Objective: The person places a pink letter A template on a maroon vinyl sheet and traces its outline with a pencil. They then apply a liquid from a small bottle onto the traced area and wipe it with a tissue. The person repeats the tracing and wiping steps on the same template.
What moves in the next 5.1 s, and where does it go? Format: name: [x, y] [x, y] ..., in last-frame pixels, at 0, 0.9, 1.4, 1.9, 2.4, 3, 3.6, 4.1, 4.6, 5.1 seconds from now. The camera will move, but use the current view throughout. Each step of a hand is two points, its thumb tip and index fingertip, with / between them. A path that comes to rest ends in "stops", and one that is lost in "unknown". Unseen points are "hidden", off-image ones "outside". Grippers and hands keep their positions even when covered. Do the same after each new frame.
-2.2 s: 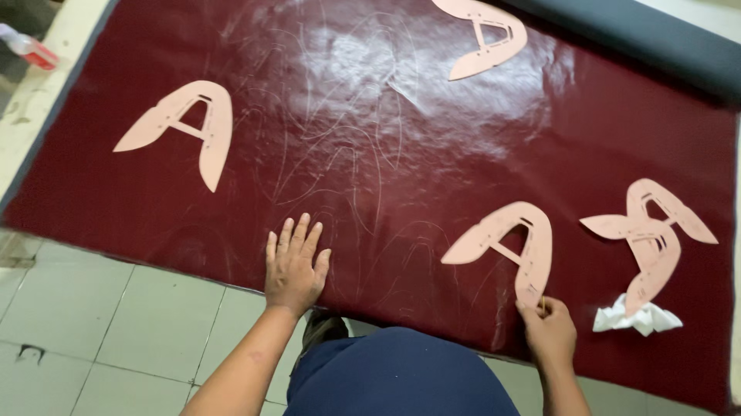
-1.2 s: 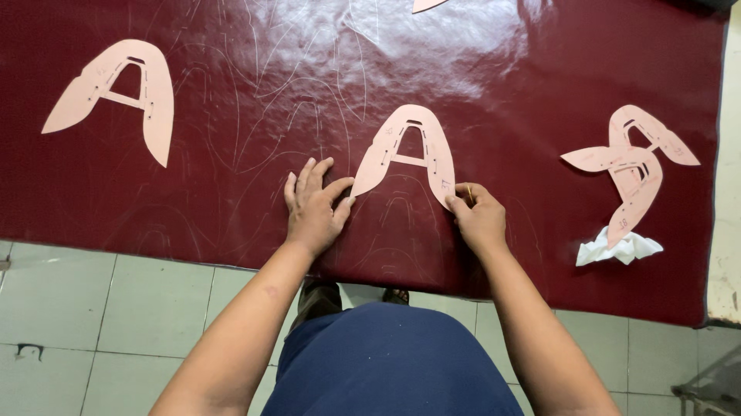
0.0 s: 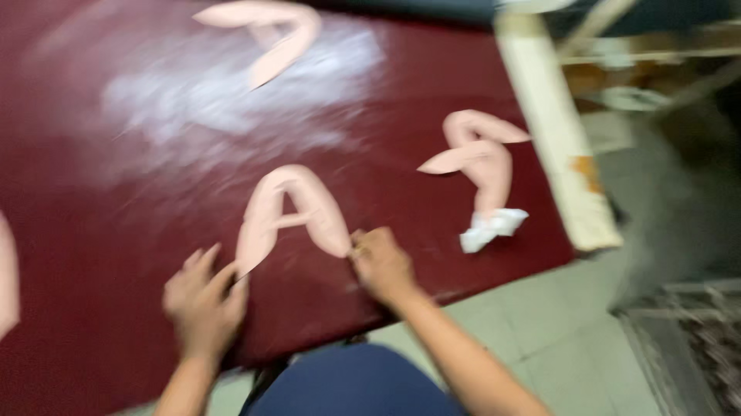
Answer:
pink letter A template: [291, 220] [291, 217] [293, 218] [315, 262] [307, 286] [306, 290] stops
maroon vinyl sheet: [255, 162] [260, 183] [263, 201] [243, 203] stops
left hand: [242, 279]/[236, 264] [244, 269]/[228, 237] [243, 266]/[226, 238] [229, 313]/[228, 295] [259, 335]/[255, 310] [255, 336]/[254, 314] [256, 337]/[254, 315] [258, 340]/[252, 313] [257, 340]/[239, 310] [258, 341]/[238, 310]
right hand: [354, 249]/[353, 234] [376, 224]/[379, 203] [331, 252]/[353, 218] [363, 277]/[365, 279] [355, 297]/[362, 286] [358, 298]/[357, 281] [363, 304]/[355, 284] stops

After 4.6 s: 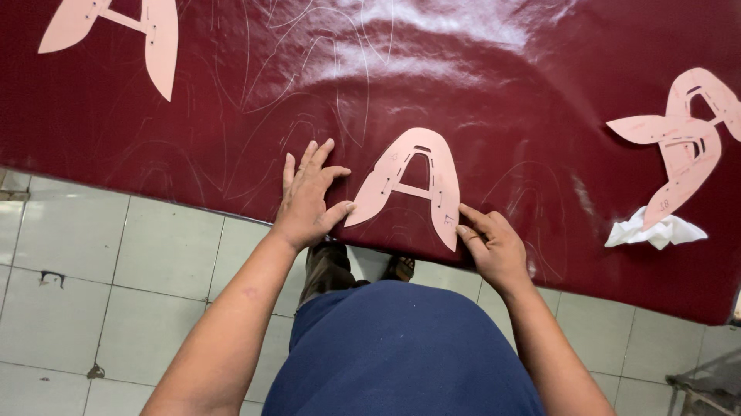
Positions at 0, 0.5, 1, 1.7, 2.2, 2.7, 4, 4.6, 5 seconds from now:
pink letter A template: [412, 191] [411, 190] [411, 190] [445, 119] [435, 107] [434, 108] [430, 113] [426, 132] [413, 184]
left hand: [352, 209]/[347, 175] [351, 210]/[347, 174] [352, 209]/[348, 175] [361, 183]/[356, 148] [364, 144]/[368, 121] [370, 123]/[382, 113] [365, 124]/[380, 112] [361, 149]/[375, 132] [347, 198]/[362, 184]
right hand: [460, 231]/[461, 208] [464, 229]/[461, 207] [464, 229]/[460, 207] [484, 162]/[489, 146] [475, 134]/[486, 118] [475, 163]/[484, 139] [473, 169]/[479, 148] [466, 188]/[473, 171] [457, 240]/[460, 224]

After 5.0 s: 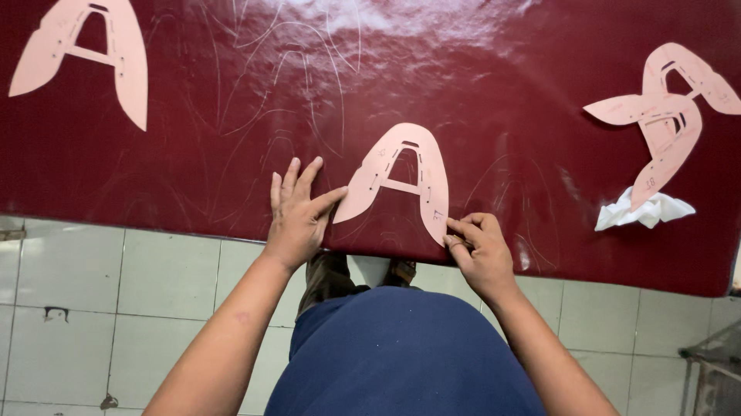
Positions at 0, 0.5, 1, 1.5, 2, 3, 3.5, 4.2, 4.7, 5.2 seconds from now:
pink letter A template: [399, 186] [403, 190] [402, 193] [399, 194] [404, 176] [404, 176] [404, 176] [411, 159] [411, 156] [503, 117]
left hand: [333, 209]/[346, 193] [330, 212]/[345, 200] [338, 222]/[344, 203] [338, 222]/[344, 203] [325, 190]/[320, 161] [329, 121]/[312, 86] [340, 125]/[314, 85] [350, 199]/[354, 172] [343, 192]/[355, 173] [339, 191]/[344, 165]
right hand: [449, 239]/[449, 222] [449, 241]/[452, 225] [453, 240]/[451, 227] [455, 240]/[449, 228] [496, 211]/[504, 197] [520, 98]/[542, 76] [523, 87]/[546, 67] [460, 193]/[469, 169] [461, 195]/[466, 171] [527, 165]/[547, 154]

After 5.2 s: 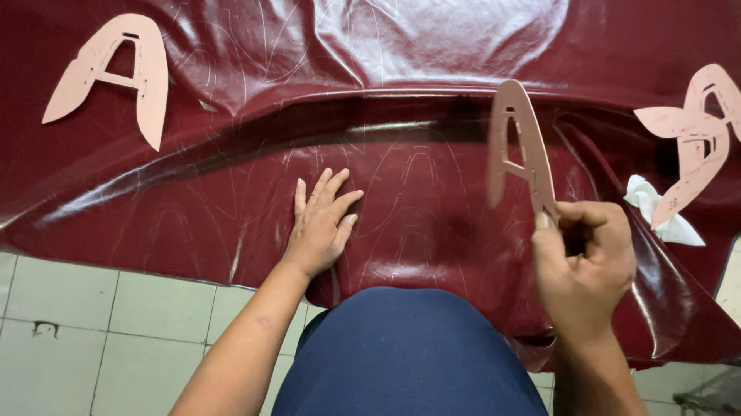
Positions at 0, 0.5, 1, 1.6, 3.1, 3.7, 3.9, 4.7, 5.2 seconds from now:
pink letter A template: [516, 169] [436, 188] [424, 184] [418, 182] [424, 183] [425, 174] [425, 174] [432, 146] [486, 209]
maroon vinyl sheet: [382, 125] [382, 125] [382, 125] [382, 125] [382, 125] [385, 131] [390, 124] [389, 110] [385, 129]
left hand: [353, 220]/[359, 196] [372, 241]/[368, 203] [369, 232]/[367, 200] [348, 222]/[364, 205] [355, 224]/[365, 204] [359, 212]/[362, 182] [361, 184]/[363, 151] [354, 163]/[352, 146] [371, 245]/[354, 194]
right hand: [537, 215]/[556, 206] [471, 228]/[496, 202] [468, 233]/[474, 213] [467, 229]/[471, 204] [472, 242]/[474, 226] [483, 226]/[493, 206] [485, 191]/[494, 170] [456, 182]/[483, 166] [485, 247]/[506, 232]

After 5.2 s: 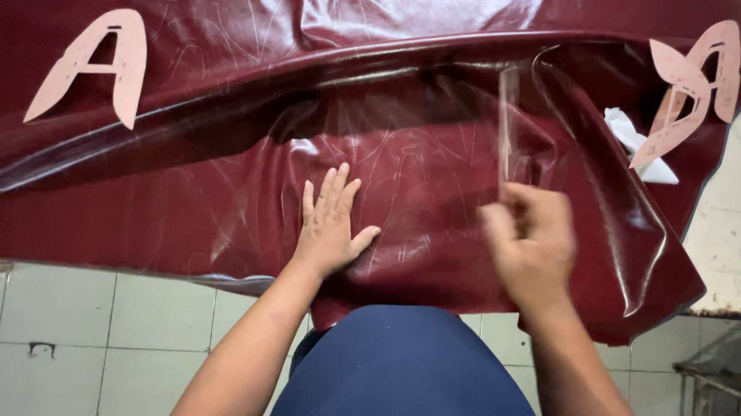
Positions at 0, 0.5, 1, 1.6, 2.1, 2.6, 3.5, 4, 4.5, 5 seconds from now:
pink letter A template: [508, 139] [444, 194] [429, 204] [437, 205] [428, 206] stops
left hand: [374, 230]/[354, 181] [369, 231]/[360, 194] [361, 231]/[365, 203] [360, 229]/[366, 203] [349, 220]/[362, 205] [360, 229]/[364, 208] [360, 229]/[363, 207] [361, 230]/[364, 205] [359, 224]/[365, 207] [363, 229]/[364, 207]
right hand: [490, 218]/[508, 202] [473, 213]/[498, 198] [468, 219]/[470, 203] [479, 221]/[470, 205] [474, 226]/[467, 208] stops

